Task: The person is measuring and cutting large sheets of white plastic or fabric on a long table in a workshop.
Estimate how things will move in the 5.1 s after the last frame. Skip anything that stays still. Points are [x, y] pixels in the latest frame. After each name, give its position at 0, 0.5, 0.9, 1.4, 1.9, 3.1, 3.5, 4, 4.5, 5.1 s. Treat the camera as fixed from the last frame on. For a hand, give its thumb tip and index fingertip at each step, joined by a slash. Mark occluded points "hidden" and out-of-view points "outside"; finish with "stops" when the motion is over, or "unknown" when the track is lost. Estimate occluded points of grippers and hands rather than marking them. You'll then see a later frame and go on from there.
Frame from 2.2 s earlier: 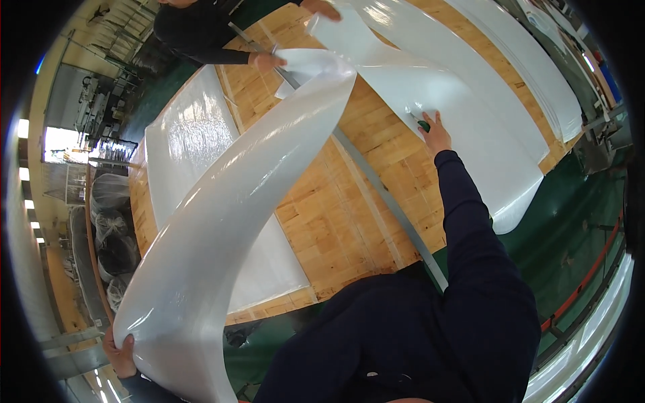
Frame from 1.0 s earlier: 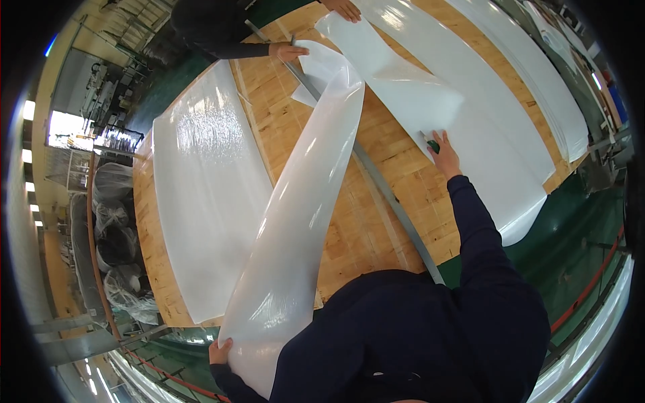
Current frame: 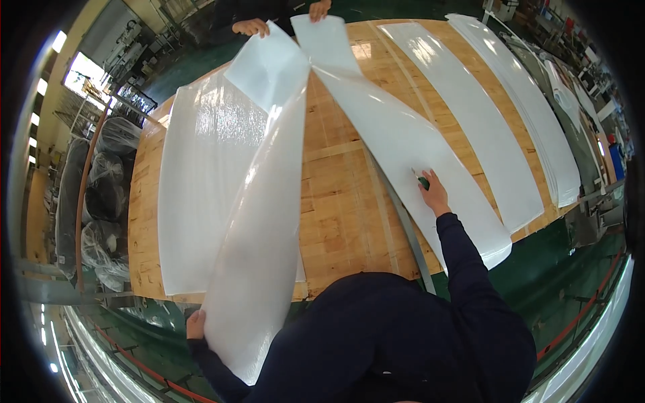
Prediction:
long white plastic strip: [268, 186] [255, 188] [257, 191] [265, 189] [267, 192] stops
long white plastic strip: [403, 146] [378, 149] [370, 151] [379, 156] stops
green-handled cutter: [422, 181] [423, 201] [423, 201] [423, 206] hidden hidden hidden hidden hidden [423, 205]
left hand: [205, 312]/[205, 311] [217, 293]/[215, 297] [222, 295]/[220, 298] [238, 292]/[234, 294] [238, 291]/[234, 296] [233, 291]/[232, 293] stops
right hand: [422, 184]/[425, 171] [421, 204]/[425, 190] stops

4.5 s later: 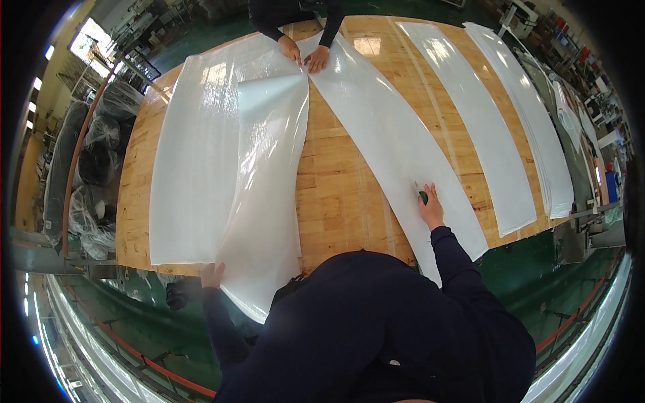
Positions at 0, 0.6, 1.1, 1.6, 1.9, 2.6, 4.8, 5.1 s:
left hand: [221, 265]/[219, 267] [219, 264]/[217, 267] [214, 264]/[214, 266] [214, 259]/[214, 262] [211, 260]/[211, 263] [211, 260]/[211, 264] [208, 267]/[209, 269] [209, 267]/[209, 269]

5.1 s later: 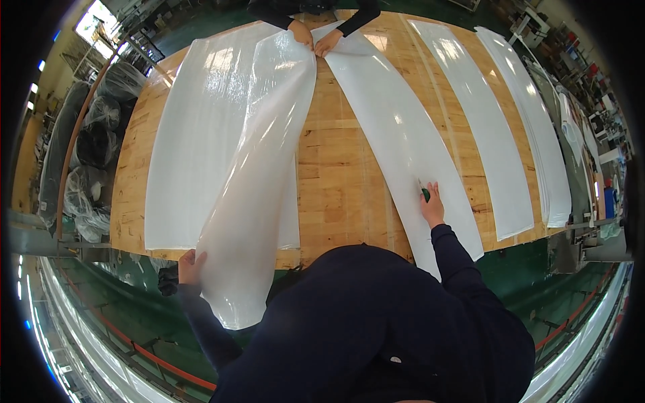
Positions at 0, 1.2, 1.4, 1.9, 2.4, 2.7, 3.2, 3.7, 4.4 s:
long white plastic strip: [264, 161] [269, 154] [277, 139] [293, 120] [344, 199] [356, 149] [398, 190] [415, 195] [426, 213]
green-handled cutter: hidden [425, 190] [426, 189] [426, 244] [450, 315] [446, 374] [470, 370] [475, 352] [500, 336]
left hand: [205, 253]/[206, 255] [209, 261]/[208, 260] [219, 264]/[215, 259] [306, 200]/[304, 192] [363, 191]/[362, 183] [362, 192]/[361, 185] [421, 250]/[419, 245] [431, 258]/[424, 253] [431, 268]/[427, 267]

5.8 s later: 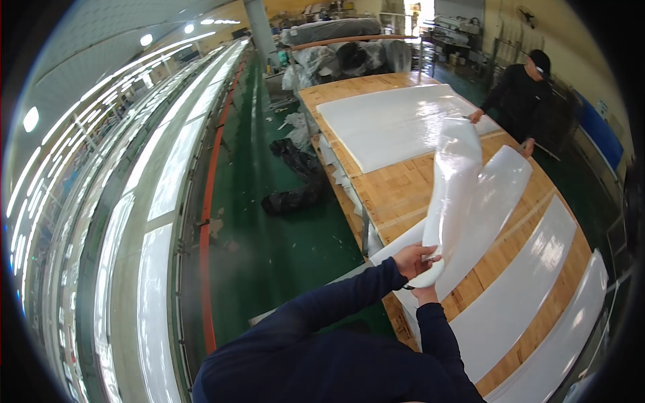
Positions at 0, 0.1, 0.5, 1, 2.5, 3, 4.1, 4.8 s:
long white plastic strip: [456, 181] [458, 189] [465, 205] [471, 229] [518, 280] [516, 297] [527, 285] [525, 288]
long white plastic strip: [484, 217] [484, 217] [484, 217] [484, 217] [552, 268] hidden hidden hidden
green-handled cutter: [408, 287] [420, 289] [464, 293] [459, 311] [525, 356] [488, 384] [481, 394] [486, 389]
left hand: [435, 246]/[436, 243] [437, 245]/[438, 242] [407, 251]/[407, 247] [394, 274]/[391, 268] [450, 292]/[449, 296] [444, 345]/[443, 336] [459, 342]/[455, 342] [453, 341]/[451, 338]
right hand: [433, 263]/[424, 259] [438, 258]/[429, 252] [470, 276]/[463, 275] [453, 309]/[457, 317] [519, 348]/[520, 350] [484, 385]/[487, 390] [483, 384]/[479, 387] [482, 386]/[482, 386]

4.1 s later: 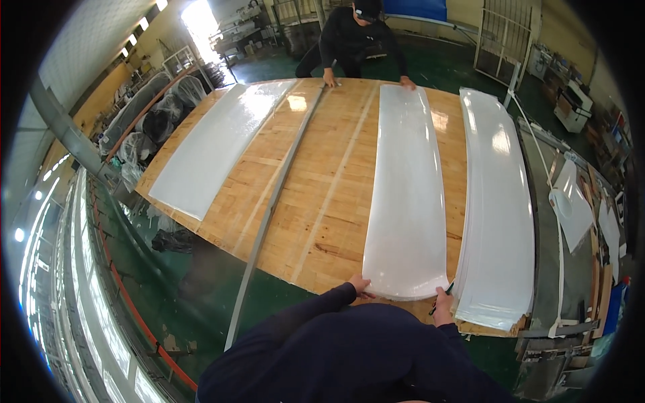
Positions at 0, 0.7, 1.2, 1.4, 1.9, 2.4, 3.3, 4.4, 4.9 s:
long white plastic strip: [408, 176] [408, 180] [408, 181] [410, 184] [433, 168] [503, 202] [498, 191] stops
long white plastic strip: [408, 181] [408, 183] [408, 184] [410, 187] [434, 172] hidden hidden hidden hidden
long metal straightedge: [277, 191] [277, 191] [277, 191] [277, 191] [277, 191] [277, 191] [264, 185] [198, 296] [203, 294]
green-handled cutter: [447, 292] [445, 287] [444, 281] [443, 280] [481, 262] [523, 308] [419, 233] [297, 334] [283, 366]
left hand: [372, 279]/[372, 280] [368, 281]/[368, 278] [369, 281]/[368, 274] [368, 281]/[367, 274] [387, 269]/[390, 263] [462, 286]/[460, 280] [249, 294]/[235, 290] [236, 389]/[232, 381] [251, 392]/[253, 387]
right hand: [439, 285]/[441, 289] [437, 288]/[441, 287] [436, 281]/[441, 277] [435, 279]/[440, 276] [473, 261]/[475, 258] [519, 305]/[521, 307] [414, 232]/[415, 228] [293, 333]/[293, 330] [276, 367]/[281, 365]

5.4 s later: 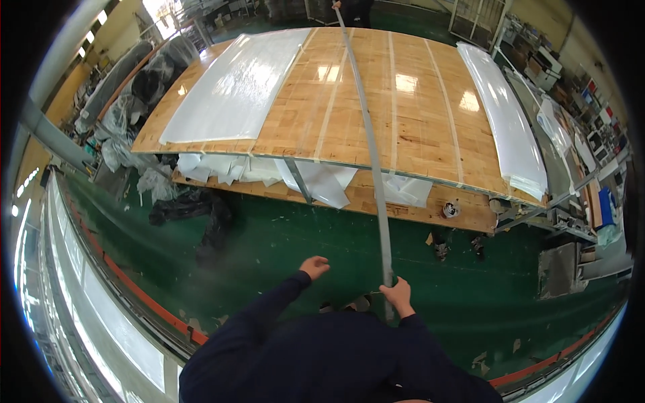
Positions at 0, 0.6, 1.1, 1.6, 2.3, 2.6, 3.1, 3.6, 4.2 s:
wide white plastic sheet: [237, 86] [237, 86] [244, 90] [251, 93] [279, 107] [282, 104] [289, 107] [297, 110] hidden
long metal straightedge: [370, 136] [370, 105] [359, 87] [371, 83] [389, 81] [397, 84] [412, 100] [461, 130] [474, 139]
green-handled cutter: [395, 282] [410, 271] [402, 272] hidden hidden hidden hidden [465, 292] [501, 251]
left hand: [328, 267]/[326, 260] [273, 160]/[269, 156] [259, 138]/[253, 137] [280, 125]/[280, 123] [295, 132]/[276, 122] [304, 125]/[287, 111] unknown
right hand: [382, 288]/[396, 277] [403, 275]/[416, 271] [390, 277]/[403, 273] [392, 245]/[402, 245] [401, 259]/[409, 261] [400, 262]/[409, 265] [396, 273]/[408, 277] [457, 293]/[462, 295] [495, 255]/[499, 251]

